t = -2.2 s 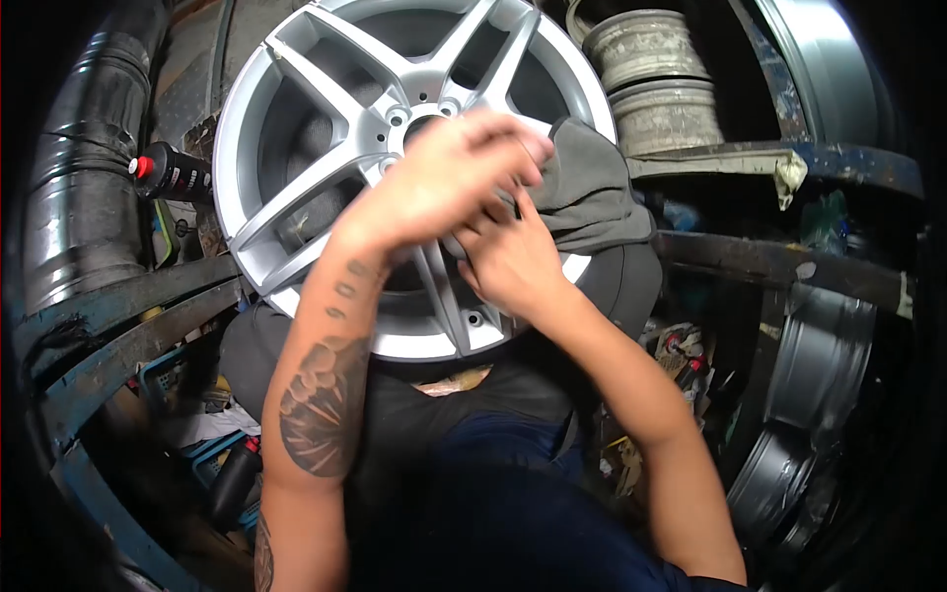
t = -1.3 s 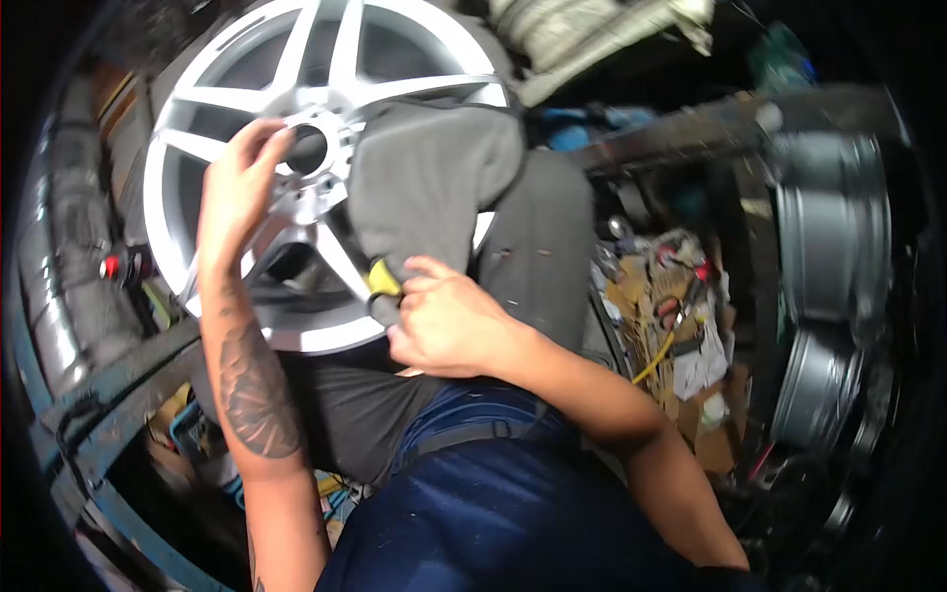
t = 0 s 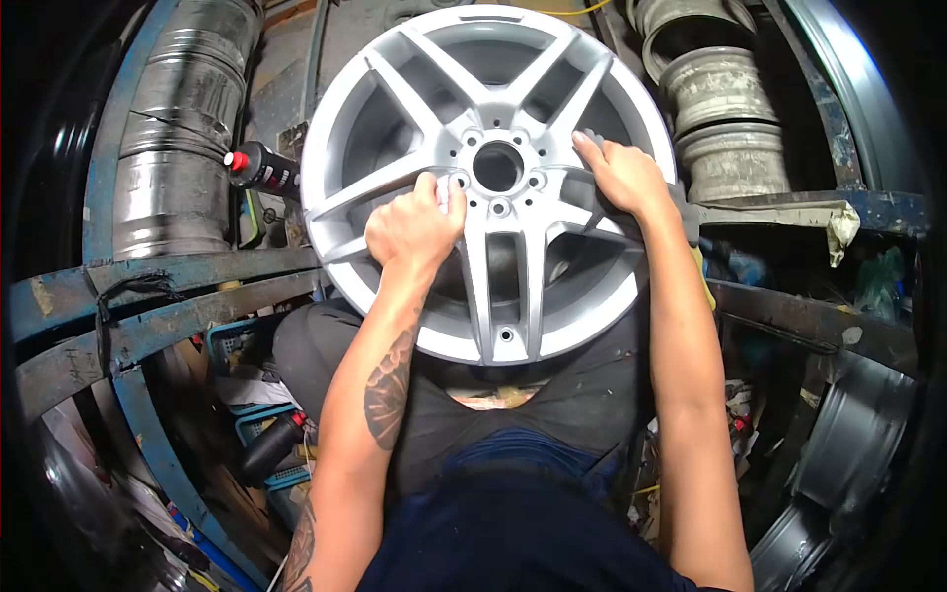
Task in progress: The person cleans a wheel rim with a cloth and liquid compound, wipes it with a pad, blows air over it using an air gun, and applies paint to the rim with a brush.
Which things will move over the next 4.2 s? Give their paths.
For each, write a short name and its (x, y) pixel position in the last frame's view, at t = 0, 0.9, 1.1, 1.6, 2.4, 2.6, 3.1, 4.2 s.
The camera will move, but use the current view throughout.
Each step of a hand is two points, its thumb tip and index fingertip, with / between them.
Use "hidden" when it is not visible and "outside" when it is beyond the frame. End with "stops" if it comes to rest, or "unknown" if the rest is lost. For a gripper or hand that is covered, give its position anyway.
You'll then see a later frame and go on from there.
silver five-double-spoke wheel rim: (497, 166) (485, 128) stops
gray and yellow cloth: (673, 222) (601, 242) (601, 240) (559, 351) (435, 435) (453, 440) (458, 450) (458, 436)
red and black pneumatic polisher: (731, 433) (731, 433) (731, 433) (731, 433) (733, 433) (734, 432) (734, 430) (721, 476)
yellow air hose: (691, 483) (691, 483) (691, 483) (691, 483) (638, 496) (643, 494) (638, 495) (630, 501)
left hand: (450, 182)/(431, 198) (480, 141)/(446, 103) (484, 201)/(473, 159) (571, 400)/(559, 329) (459, 491)/(444, 461) (485, 486)/(487, 458) (511, 463)/(496, 456) (632, 469)/(637, 461)
right hand: (575, 136)/(602, 157) (503, 184)/(518, 156) (502, 206)/(516, 186) (623, 430)/(616, 400) (730, 431)/(736, 437) (730, 429)/(733, 437) (729, 429)/(728, 439) (715, 483)/(707, 474)

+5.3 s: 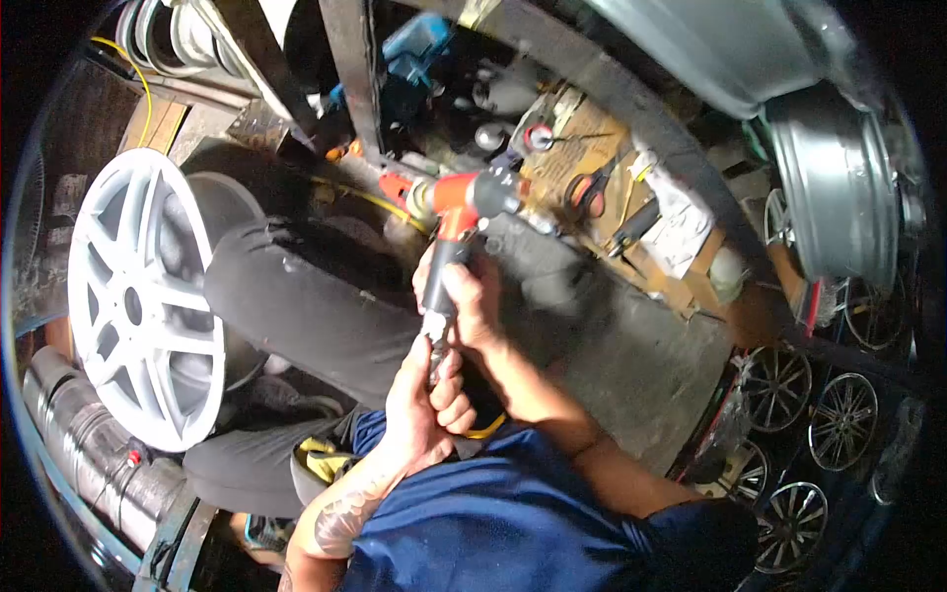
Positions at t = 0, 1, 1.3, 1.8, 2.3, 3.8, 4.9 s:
red air blow gun: hidden (398, 188) (402, 189) (459, 200) (301, 270) (139, 275) (88, 198)
yellow air hose: (485, 429) (365, 361) (355, 391) (340, 439) (287, 520) (232, 532) (156, 460)
left hand: (413, 332)/(441, 375) (285, 347)/(339, 334) (333, 340)/(341, 322) (326, 354)/(336, 334) (293, 423)/(316, 388) (167, 373)/(182, 358) (198, 381)/(195, 367)
right hand: (441, 266)/(428, 251) (400, 199)/(409, 200) (394, 201)/(395, 173) (405, 209)/(382, 161) (164, 343)/(181, 254) (124, 333)/(129, 309) (87, 235)/(86, 188)

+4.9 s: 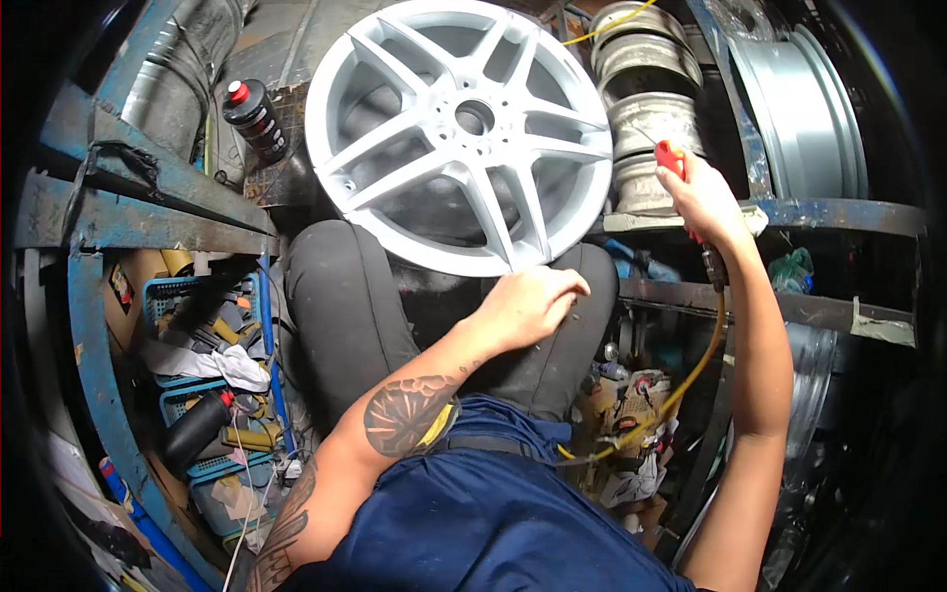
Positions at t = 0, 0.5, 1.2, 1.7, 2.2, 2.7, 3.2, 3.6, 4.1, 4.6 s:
red air blow gun: (673, 166) (633, 277) (516, 177) (640, 114) (646, 269) (580, 399) (539, 404) (539, 404) (539, 404) hidden
yellow air hose: (695, 373) (721, 410) (660, 344) (634, 314) (692, 393) (573, 453) (551, 456) (551, 456) (551, 456) hidden
small red paint cap: (643, 384) (643, 384) (643, 384) (643, 384) (643, 384) (643, 384) (643, 384) (643, 384) (647, 381) (654, 365)
thin brown paintbrush: (657, 400) (657, 400) (657, 400) (657, 400) (657, 400) (657, 400) (657, 400) (657, 400) (655, 390) (671, 376)
left hand: (572, 299)/(580, 293) (474, 290)/(465, 244) (461, 289)/(457, 251) (407, 226)/(379, 182) (404, 203)/(375, 186) (446, 186)/(414, 159) (406, 199)/(398, 151) (412, 206)/(402, 158) (447, 204)/(444, 164) (624, 359)/(622, 349)
right hand: (659, 169)/(670, 151) (619, 299)/(613, 284) (494, 206)/(486, 182) (616, 102)/(611, 113) (620, 264)/(605, 259) (570, 391)/(565, 391) (647, 409)/(650, 404) (653, 401)/(657, 395) (642, 382)/(658, 375) (651, 374)/(674, 352)

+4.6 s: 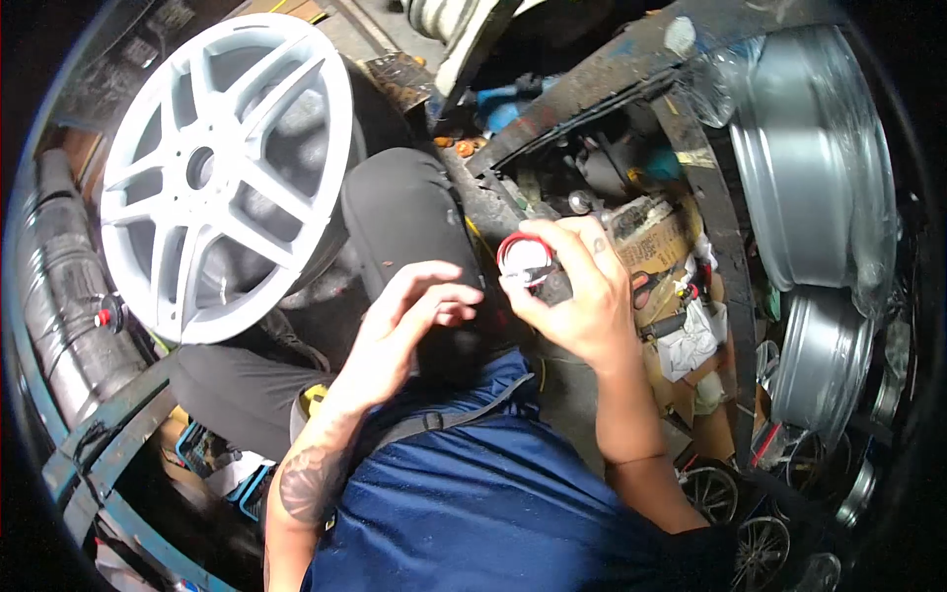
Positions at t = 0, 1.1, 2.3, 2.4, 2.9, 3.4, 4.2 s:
small red paint cap: (525, 259) (300, 343) (282, 381) (287, 380) (286, 385) stops
thin brown paintbrush: (547, 272) (351, 403) (252, 429) (263, 424) (279, 449) (256, 405) (283, 470)
left hand: (437, 298)/(454, 271) (246, 318)/(300, 306) (218, 391)/(285, 343) (223, 390)/(289, 341) (228, 391)/(285, 342) (236, 403)/(283, 350) (254, 432)/(263, 362)
right hand: (520, 280)/(530, 227) (354, 411)/(323, 389) (256, 426)/(239, 421) (264, 425)/(247, 419) (263, 434)/(257, 434) (258, 420)/(258, 413) (271, 424)/(250, 419)

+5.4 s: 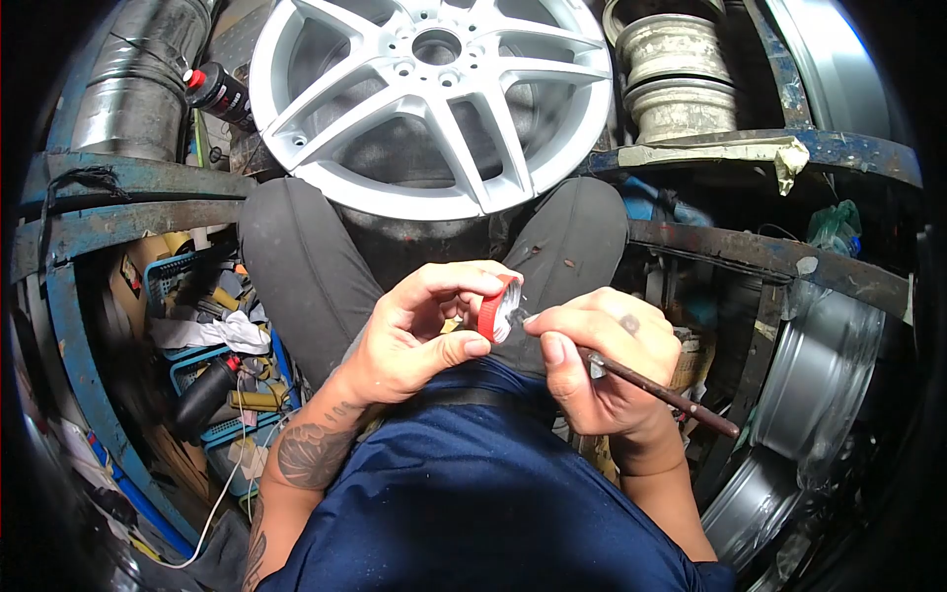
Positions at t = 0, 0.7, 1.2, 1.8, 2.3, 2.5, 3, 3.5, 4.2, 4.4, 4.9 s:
small red paint cap: (500, 308) (499, 307) (501, 310) (501, 311) (496, 328) stops
thin brown paintbrush: (627, 374) (637, 357) (645, 337) (636, 356) (658, 302) (658, 299) (647, 299) (640, 301) (639, 287) (637, 280) (641, 273)
left hand: (485, 352)/(493, 284) (482, 353)/(487, 277) (483, 350)/(486, 272) (484, 353)/(490, 277) (466, 342)/(493, 278) (463, 351)/(492, 283) (453, 346)/(491, 285) (451, 349)/(489, 286) (461, 353)/(496, 293) (460, 350)/(496, 290) (457, 341)/(482, 283)
right hand: (553, 336)/(537, 328) (559, 320)/(549, 310) (575, 317)/(563, 306) (562, 324)/(555, 317) (618, 295)/(590, 291) (626, 295)/(597, 289) (629, 308)/(597, 288) (638, 311)/(601, 294) (632, 283)/(594, 284) (628, 270)/(594, 273) (631, 258)/(598, 268)

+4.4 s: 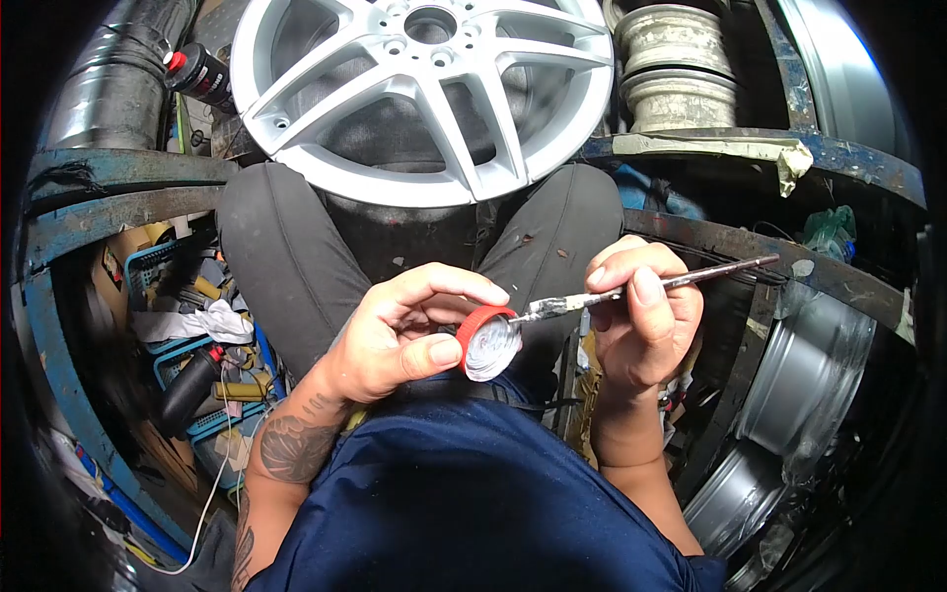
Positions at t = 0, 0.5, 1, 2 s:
small red paint cap: (488, 342) (487, 336) (480, 325) (466, 250)
thin brown paintbrush: (645, 287) (649, 279) (642, 256) (618, 162)
left hand: (456, 358)/(492, 290) (452, 347)/(477, 281) (440, 327)/(474, 269) (431, 236)/(464, 219)
right hand: (636, 276)/(600, 277) (640, 263)/(604, 271) (643, 254)/(594, 242) (592, 152)/(558, 167)

